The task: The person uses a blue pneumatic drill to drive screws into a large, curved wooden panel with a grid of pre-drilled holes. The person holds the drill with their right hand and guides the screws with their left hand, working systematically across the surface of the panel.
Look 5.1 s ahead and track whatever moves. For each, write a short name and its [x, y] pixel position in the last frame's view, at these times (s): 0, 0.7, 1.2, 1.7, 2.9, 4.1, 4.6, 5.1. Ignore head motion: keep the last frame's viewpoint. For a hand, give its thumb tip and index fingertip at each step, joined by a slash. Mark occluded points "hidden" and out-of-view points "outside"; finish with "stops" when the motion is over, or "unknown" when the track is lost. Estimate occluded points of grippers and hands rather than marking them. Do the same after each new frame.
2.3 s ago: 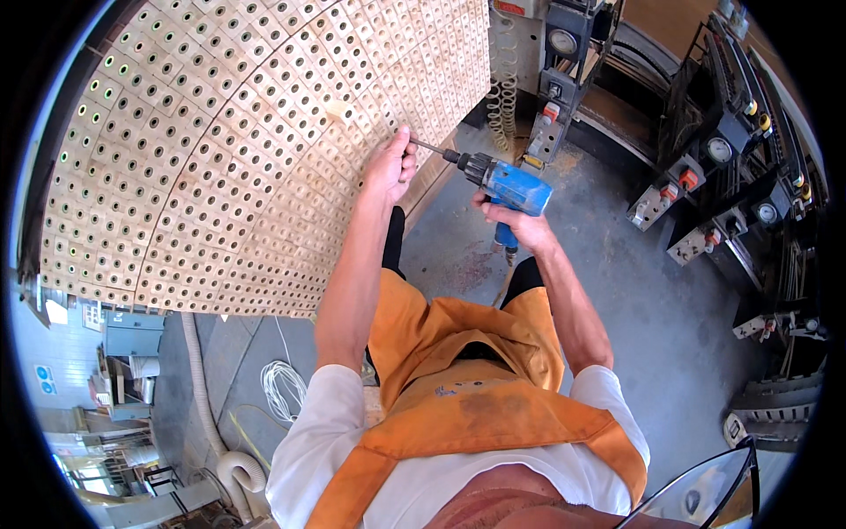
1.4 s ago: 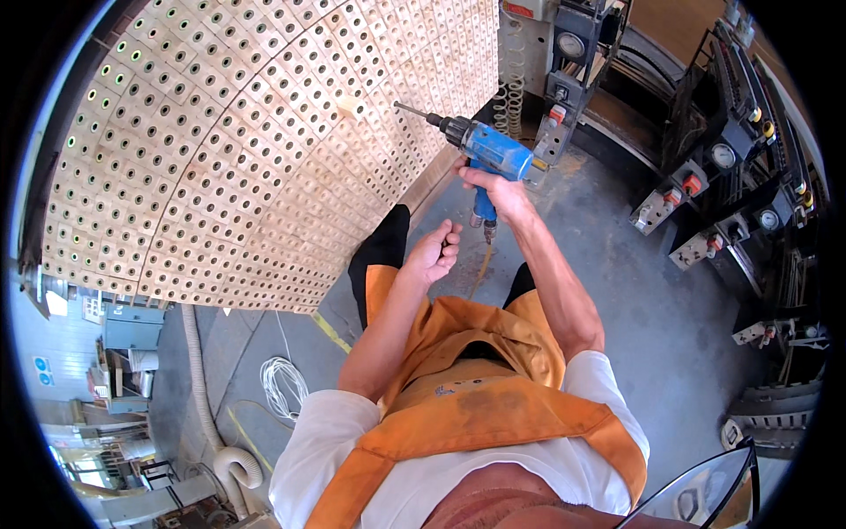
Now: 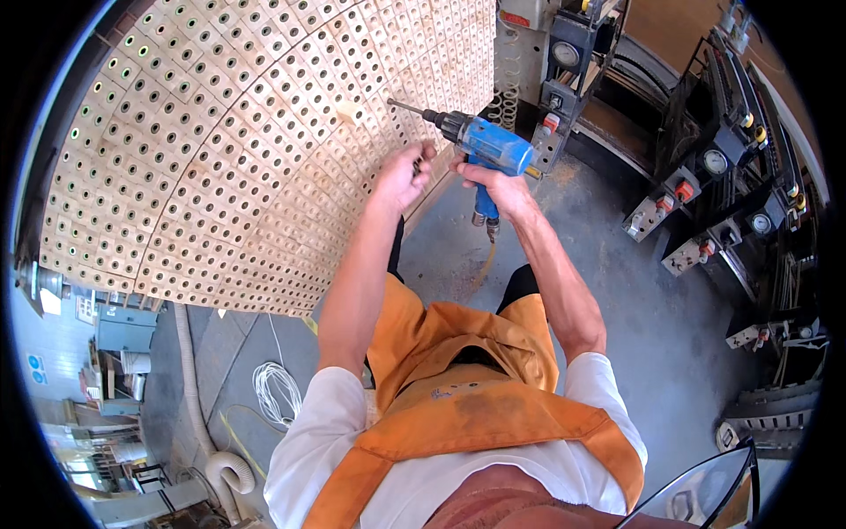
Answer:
blue pneumatic drill: [494, 145] [490, 148] [528, 169] [498, 139] [517, 168] [472, 145] [470, 146] [513, 183]
handful of screws: [418, 164] [394, 164] [399, 152] [400, 132] [390, 156] [414, 247] [397, 212] [375, 168]
left hand: [417, 140]/[430, 144] [394, 139]/[407, 138] [399, 119]/[411, 123] [399, 110]/[409, 106] [390, 125]/[403, 127] [421, 224]/[430, 229] [402, 207]/[410, 210] [373, 141]/[387, 145]
right hand: [462, 167]/[459, 157] [461, 169]/[458, 156] [496, 193]/[492, 176] [464, 160]/[463, 149] [489, 196]/[482, 180] [450, 171]/[447, 158] [450, 171]/[447, 158] [485, 211]/[477, 194]

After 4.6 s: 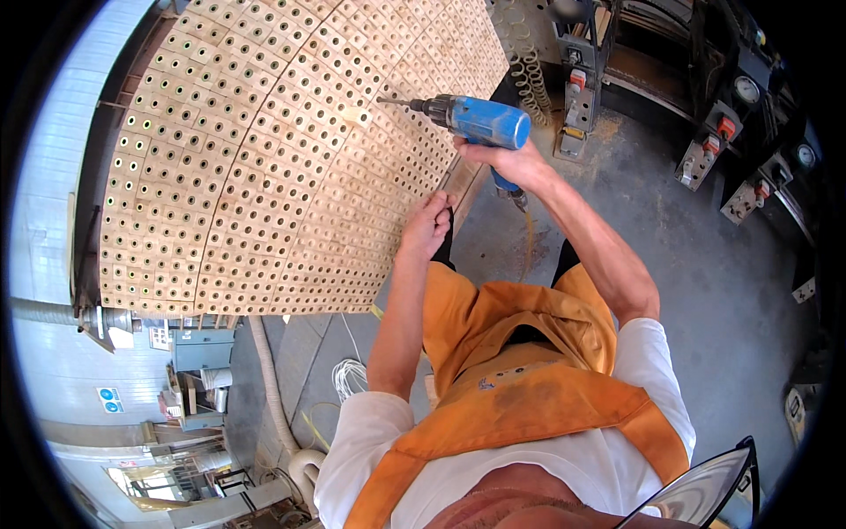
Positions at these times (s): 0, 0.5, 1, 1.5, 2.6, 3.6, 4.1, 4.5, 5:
blue pneumatic drill: [484, 120] [535, 149] [481, 141] [461, 136] [523, 179] [478, 138] [487, 138] [461, 157] [473, 148]
handful of screws: [434, 198] [400, 160] [388, 143] hidden [410, 167] [447, 211] [442, 257] [432, 241] [417, 218]
left hand: [439, 191]/[448, 193] [392, 135]/[408, 136] [379, 118]/[389, 113] [451, 220]/[458, 221] [396, 141]/[412, 141] [443, 188]/[455, 184] [440, 238]/[452, 235] [459, 247]/[468, 243] [456, 239]/[466, 240]
right hand: [468, 149]/[464, 137] [513, 182]/[502, 167] [460, 171]/[456, 154] [450, 167]/[448, 143] [500, 206]/[493, 189] [457, 169]/[452, 158] stops

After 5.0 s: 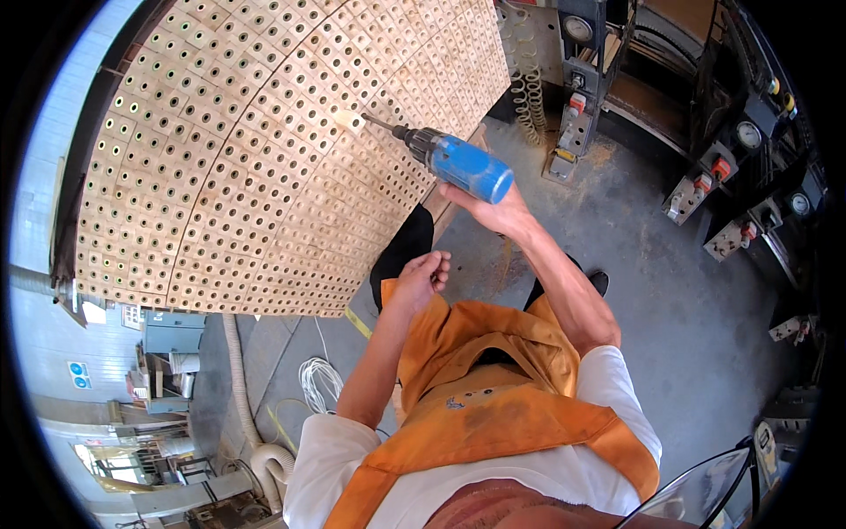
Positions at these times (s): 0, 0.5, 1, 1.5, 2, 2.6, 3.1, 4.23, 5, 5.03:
blue pneumatic drill: [464, 165] [515, 206] [475, 177] [462, 173] [456, 174] [511, 195] [474, 185] [448, 186] [505, 210] [503, 213]
handful of screws: [398, 229] [383, 200] [371, 165] [391, 201] [409, 234] [386, 203] [365, 175] hidden hidden hidden
left hand: [435, 254]/[445, 255] [374, 174]/[391, 173] [357, 144]/[372, 132] [385, 164]/[394, 157] [405, 208]/[417, 209] [368, 173]/[384, 171] [350, 154]/[362, 142] [421, 240]/[436, 242] [364, 181]/[383, 183] [367, 180]/[386, 183]
right hand: [447, 190]/[447, 172] [485, 236]/[478, 219] [442, 208]/[439, 193] [436, 204]/[434, 192] [432, 205]/[427, 188] [482, 231]/[476, 210] [440, 216]/[438, 200] [421, 217]/[420, 199] [473, 241]/[466, 227] [473, 243]/[466, 227]

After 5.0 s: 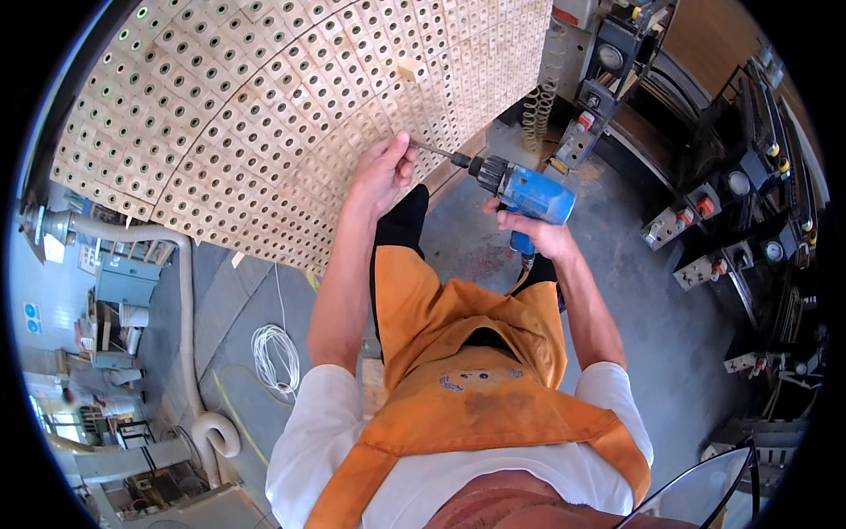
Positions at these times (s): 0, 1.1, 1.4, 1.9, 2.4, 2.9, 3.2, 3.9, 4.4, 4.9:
blue pneumatic drill: [533, 193] [486, 168] [518, 196] [517, 195] [487, 179] [485, 174] [494, 176] [541, 253] [534, 251] [531, 256]
handful of screws: hidden hidden hidden hidden hidden hidden hidden hidden [450, 370] [439, 384]
left hand: [401, 135]/[416, 142] [425, 190]/[436, 192] [379, 142]/[397, 144] [403, 129]/[418, 131] [433, 182]/[440, 187] [472, 343]/[471, 351] [482, 352]/[489, 341] [495, 355]/[492, 348] [460, 340]/[472, 358] [444, 355]/[459, 367]
right hand: [500, 215]/[494, 199] [458, 187]/[459, 171] [485, 215]/[481, 197] [482, 214]/[480, 199] [457, 198]/[456, 185] [456, 194]/[455, 183] [465, 194]/[463, 182] [529, 251]/[524, 253] [520, 250]/[515, 251] [514, 260]/[512, 261]

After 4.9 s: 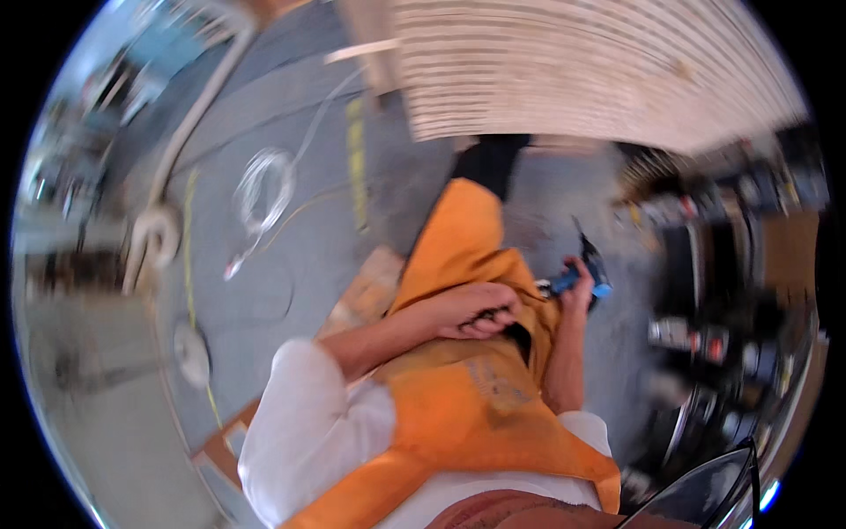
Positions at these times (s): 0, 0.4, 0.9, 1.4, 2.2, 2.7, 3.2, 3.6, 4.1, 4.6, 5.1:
blue pneumatic drill: [591, 268] [627, 295] [628, 287] [626, 247] [639, 199] [640, 196] [642, 245] [632, 214] [638, 201] [640, 210] [636, 245]
handful of screws: [484, 316] [558, 204] [590, 171] [592, 137] [564, 157] [561, 161] [582, 135] [595, 119] [571, 167] [562, 151] [574, 142]
left hand: [513, 293]/[514, 315] [576, 192]/[586, 195] [609, 154]/[612, 166] [610, 120]/[614, 130] [580, 140]/[588, 150] [579, 145]/[586, 147] [604, 110]/[607, 124] [612, 97]/[620, 108] [586, 150]/[592, 159] [584, 133]/[590, 138] [597, 123]/[599, 134]
right hand: [576, 259]/[573, 258] [610, 276]/[617, 272] [604, 278]/[611, 261] [606, 230]/[606, 221] [620, 186]/[622, 175] [617, 183]/[622, 171] [616, 233]/[614, 219] [608, 199]/[609, 190] [615, 187]/[617, 179] [615, 194]/[618, 185] [608, 237]/[610, 225]

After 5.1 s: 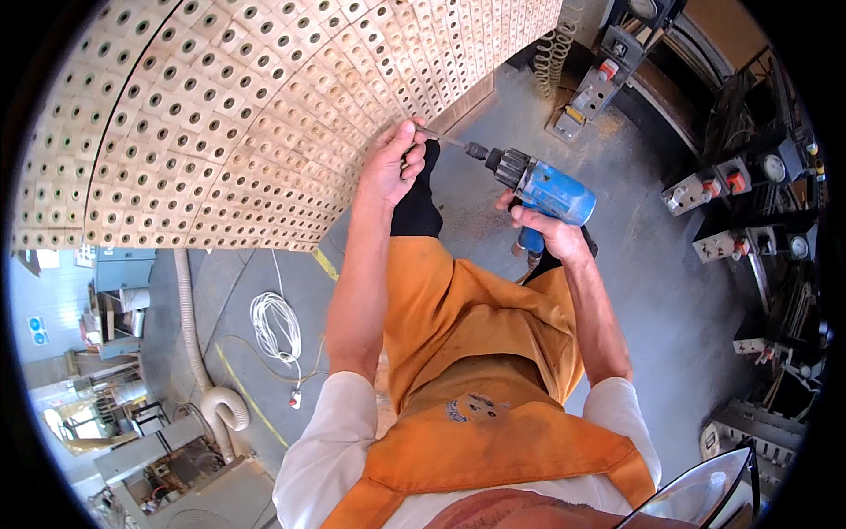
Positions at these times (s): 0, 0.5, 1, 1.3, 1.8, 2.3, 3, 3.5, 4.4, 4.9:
blue pneumatic drill: [551, 192] [507, 166] [506, 164] [541, 192] [528, 180] [515, 152] [543, 173] [547, 175] [523, 151] [517, 143]
handful of screws: [406, 160] [404, 135] [420, 182] [404, 153] [415, 123] [436, 172] [402, 135] [428, 116] [426, 146] [433, 176]
left hand: [407, 121]/[423, 124] [396, 102]/[414, 104] [413, 151]/[428, 152] [399, 117]/[420, 116] [410, 90]/[431, 86] [440, 141]/[453, 142] [400, 102]/[416, 103] [429, 78]/[442, 90] [429, 117]/[441, 119] [434, 142]/[446, 148]
right hand: [512, 215]/[509, 197] [468, 176]/[464, 166] [472, 176]/[470, 159] [506, 208]/[500, 194] [489, 190]/[488, 173] [479, 164]/[476, 152] [507, 188]/[500, 171] [512, 185]/[506, 172] [489, 162]/[485, 151] [484, 156]/[482, 143]

